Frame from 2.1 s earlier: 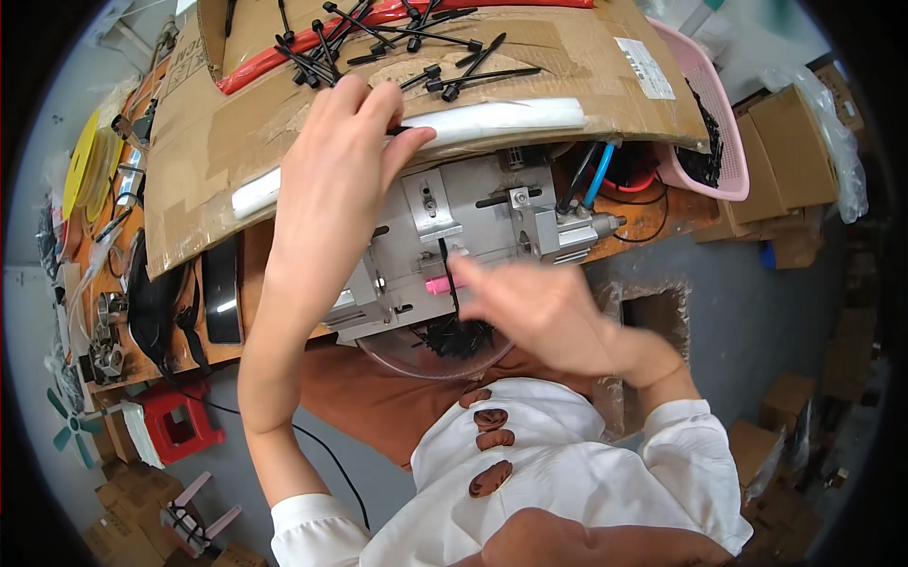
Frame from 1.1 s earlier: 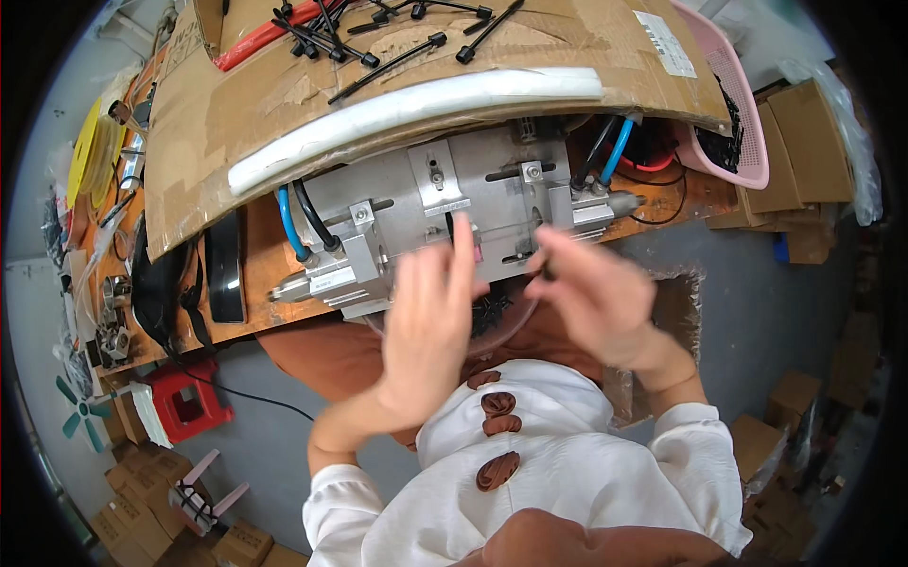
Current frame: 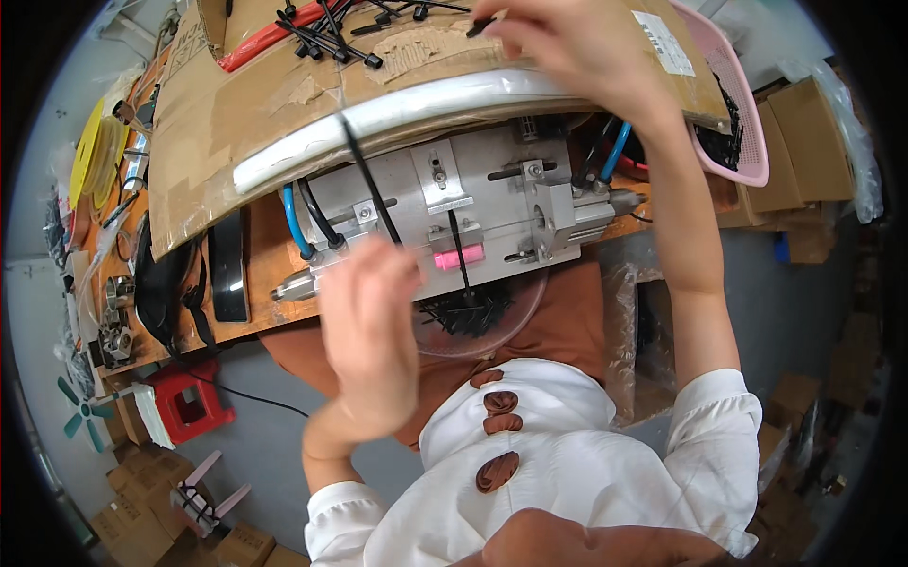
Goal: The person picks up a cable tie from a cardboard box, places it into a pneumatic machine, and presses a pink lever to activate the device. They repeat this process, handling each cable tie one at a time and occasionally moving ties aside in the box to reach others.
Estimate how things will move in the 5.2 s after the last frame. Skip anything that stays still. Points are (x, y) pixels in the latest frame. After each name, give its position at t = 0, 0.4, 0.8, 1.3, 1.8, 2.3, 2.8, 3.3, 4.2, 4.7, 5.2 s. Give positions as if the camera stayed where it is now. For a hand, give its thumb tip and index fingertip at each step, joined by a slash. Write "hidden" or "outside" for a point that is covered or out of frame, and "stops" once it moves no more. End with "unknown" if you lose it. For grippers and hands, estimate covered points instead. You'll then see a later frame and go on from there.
black cable tie: (372, 181) (458, 235) (465, 261) hidden hidden hidden hidden hidden hidden hidden hidden
black cable tie: (482, 23) (661, 31) (492, 239) (454, 242) hidden hidden hidden hidden hidden hidden hidden
black cable tie: hidden hidden hidden hidden (347, 46) outside (337, 61) (337, 65) (337, 65) (345, 79) (270, 124)
black cable tie: hidden hidden hidden hidden hidden hidden (217, 50) (247, 55) (454, 236) hidden hidden
black cable tie: hidden hidden hidden hidden hidden hidden hidden outside (665, 39) (455, 235) (456, 257)
left hand: (410, 266)/(412, 239) (465, 314)/(465, 253) (453, 325)/(449, 265) (399, 302)/(380, 237) (350, 58)/(338, 29) (292, 5)/outside (332, 111)/(358, 78) (233, 106)/(240, 83) (456, 314)/(457, 256) (354, 84)/(349, 59) (307, 201)/(301, 170)
right hand: (507, 33)/(490, 17) (663, 65)/(647, 38) (501, 304)/(497, 251) (480, 306)/(460, 248) (351, 7)/outside outside (435, 4)/(429, 2) outside (662, 108)/(652, 77) (468, 313)/(463, 255) (412, 129)/(383, 95)

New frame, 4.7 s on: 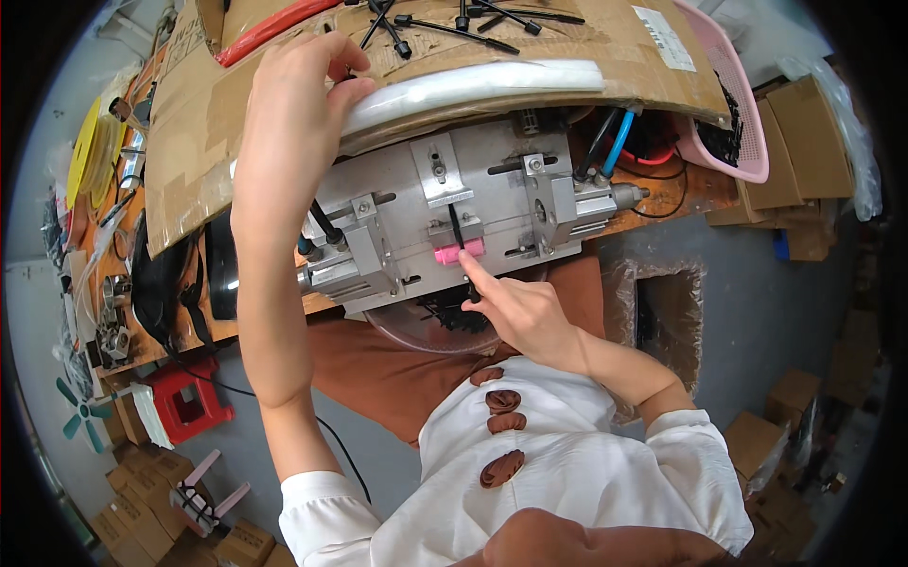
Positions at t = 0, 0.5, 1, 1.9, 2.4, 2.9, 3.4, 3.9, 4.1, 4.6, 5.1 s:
black cable tie: (348, 74) (271, 117) (458, 229) hidden hidden hidden hidden hidden hidden hidden hidden
black cable tie: (457, 231) (459, 252) hidden hidden hidden hidden hidden hidden hidden hidden hidden
black cable tie: (372, 31) (372, 31) (362, 37) (344, 47) (454, 228) hidden hidden hidden hidden hidden hidden
black cable tie: (457, 34) (457, 34) (457, 34) (457, 34) (464, 146) (468, 247) (460, 245) hidden hidden hidden hidden
black cable tie: (389, 28) (389, 28) (389, 28) hidden hidden hidden (279, 31) (413, 229) (454, 233) hidden hidden
black cable tie: hidden hidden hidden hidden hidden hidden hidden hidden hidden (481, 243) (464, 230)
left hand: (356, 78)/(352, 53) (308, 196)/(303, 164) (469, 305)/(468, 250) (368, 119)/(365, 94) (465, 305)/(467, 249) (360, 25)/(377, 3) (277, 33)/(289, 15) (427, 310)/(423, 259) (464, 310)/(464, 253) (443, 321)/(436, 257) (373, 147)/(387, 83)
right hand: (470, 309)/(466, 251) (416, 123)/(386, 89) outside (483, 296)/(467, 242) outside (495, 307)/(484, 267) (512, 240)/(501, 194) outside outside (489, 316)/(487, 258) (489, 277)/(469, 228)

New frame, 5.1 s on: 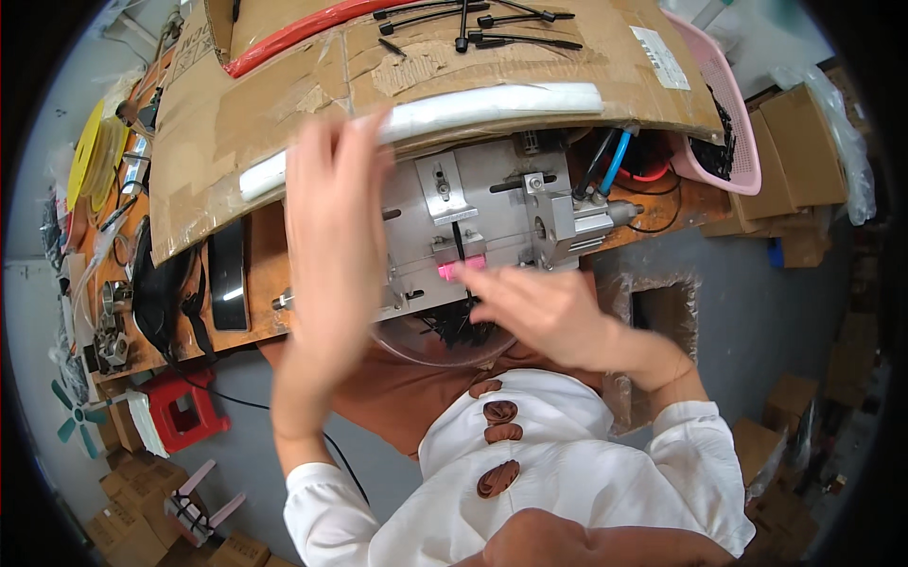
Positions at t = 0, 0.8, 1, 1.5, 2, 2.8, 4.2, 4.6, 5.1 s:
black cable tie: (463, 21) (443, 251) (451, 247) (464, 270) hidden hidden hidden hidden hidden
black cable tie: (528, 40) (585, 31) (598, 29) (493, 254) (453, 251) hidden hidden hidden hidden
black cable tie: (433, 16) hidden hidden hidden (403, 15) (448, 248) hidden hidden hidden
black cable tie: hidden (528, 51) (528, 51) (528, 51) (528, 51) (588, 73) hidden hidden hidden
short black cable tie piece: hidden hidden hidden hidden hidden hidden (412, 13) (396, 22) (388, 33)
left hand: (371, 169)/(384, 106) (467, 322)/(451, 271) (476, 314)/(463, 262) (391, 167)/(414, 122) (345, 36)/(361, 16) (455, 325)/(456, 266) (413, 148)/(429, 113) (342, 57)/(352, 43) (260, 172)/(268, 152)
right hand: (485, 293)/(465, 246) outside (623, 46)/(594, 37) (501, 320)/(499, 269) (487, 312)/(464, 263) (587, 144)/(583, 113) outside (409, 20)/(405, 8) (415, 51)/(414, 36)

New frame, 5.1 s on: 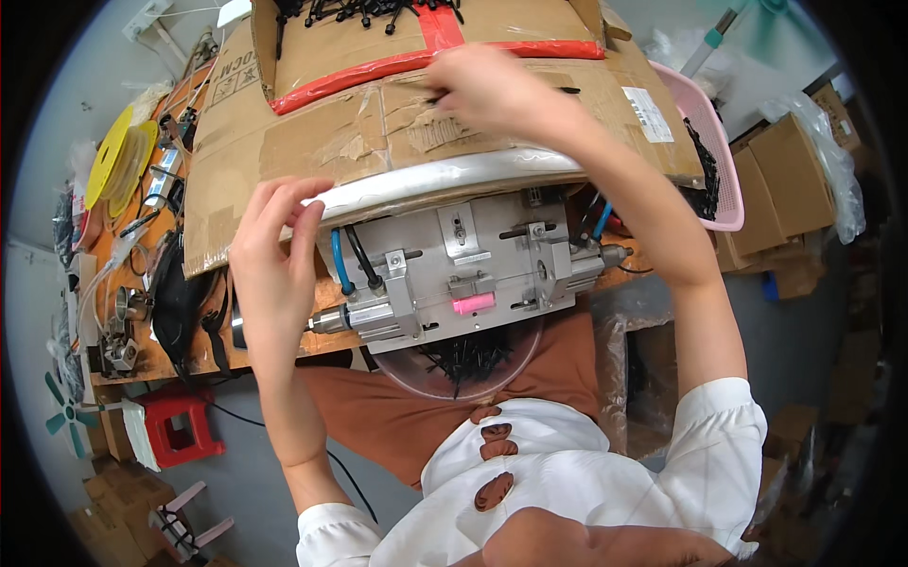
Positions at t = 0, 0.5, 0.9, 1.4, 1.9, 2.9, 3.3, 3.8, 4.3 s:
black cable tie: (565, 89) (540, 92) (405, 184) (462, 281) (459, 322) hidden hidden hidden hidden
short black cable tie piece: (437, 96) (705, 126) hidden hidden hidden hidden hidden hidden hidden
bunch of black cable ties: hidden hidden hidden hidden hidden hidden outside (404, 8) (438, 57)
left hand: (316, 200)/(325, 183) (497, 90)/(521, 77) (434, 274)/(441, 202) (481, 345)/(477, 298) (514, 388)/(511, 375) (512, 397)/(506, 389) (324, 21)/(333, 14) outside (418, 63)/(400, 45)
right hand: (448, 108)/(448, 94) (698, 143)/(701, 130) (702, 151)/(708, 141) (689, 170)/(687, 160) (704, 447)/(709, 432) (712, 509)/(706, 471) (503, 69)/(517, 67) outside/(439, 6) (446, 56)/(481, 69)

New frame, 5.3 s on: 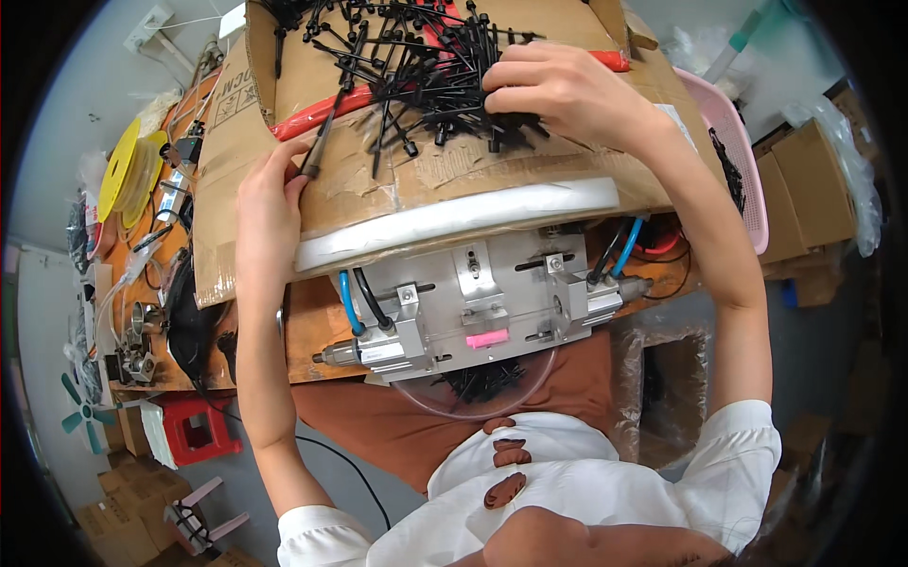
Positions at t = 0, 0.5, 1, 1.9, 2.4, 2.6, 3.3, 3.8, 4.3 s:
black cable tie: (325, 130) (367, 160) (372, 182) (421, 276) (482, 309) (481, 312) hidden hidden hidden
black cable tie: hidden hidden hidden hidden (692, 166) (664, 198) (482, 319) (501, 367) hidden
black cable tie: hidden hidden hidden (431, 173) (431, 173) (431, 173) (435, 186) (478, 320) (483, 314)
black cable tie: hidden hidden hidden (516, 158) (516, 158) (516, 158) (516, 158) (597, 164) (672, 176)
left hand: (296, 178)/(300, 146) (334, 193)/(334, 174) (333, 214)/(334, 200) (440, 356)/(430, 300) (494, 369)/(489, 328) (489, 373)/(489, 327) (374, 216)/(391, 189) (486, 380)/(488, 335) (493, 371)/(491, 328)
right hand: (526, 103)/(499, 105) (487, 131)/(484, 123) (533, 137)/(533, 130) (619, 24)/(584, 46) (726, 223)/(697, 190) (634, 290)/(640, 252) (492, 378)/(488, 330) (495, 138)/(504, 117) (652, 246)/(654, 221)

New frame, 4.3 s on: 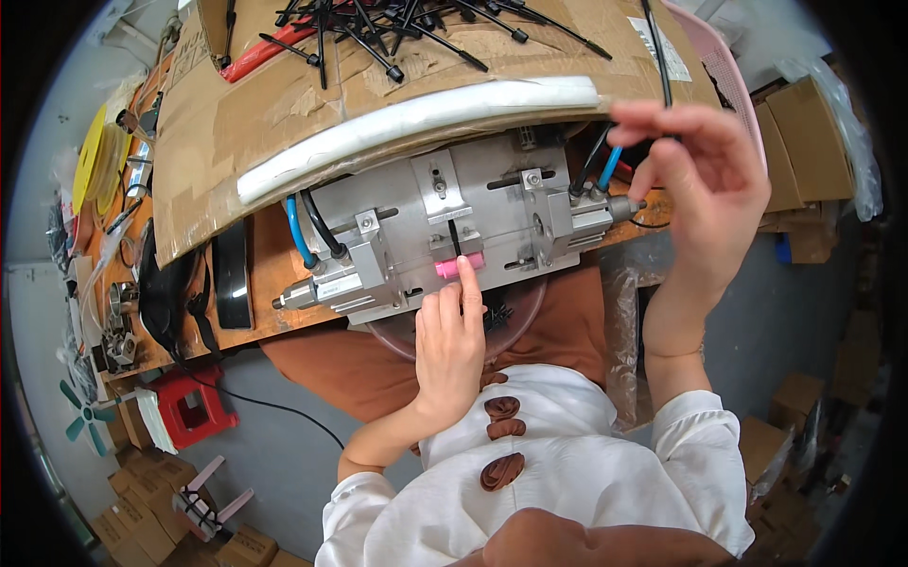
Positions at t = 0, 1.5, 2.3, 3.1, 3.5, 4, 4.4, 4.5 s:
black cable tie: (660, 60) (490, 333) hidden hidden hidden hidden hidden hidden
black cable tie: (372, 52) (457, 242) hidden hidden hidden hidden hidden hidden
black cable tie: (289, 48) (289, 48) (289, 48) (311, 141) (457, 244) (468, 271) hidden hidden
black cable tie: hidden hidden hidden hidden (630, 47) (493, 255) (459, 243) (464, 255)
left hand: (473, 309)/(466, 257) (467, 318)/(466, 263) (273, 163)/(265, 114) (345, 238)/(341, 200) (461, 321)/(463, 264) (452, 341)/(448, 276) (425, 328)/(422, 262) (354, 196)/(371, 116)
right hand: (645, 139)/(644, 110) outside (710, 105)/(714, 88) (630, 7)/outside (672, 103)/(647, 68) (499, 321)/(501, 265) (471, 319)/(462, 261) (500, 279)/(491, 215)

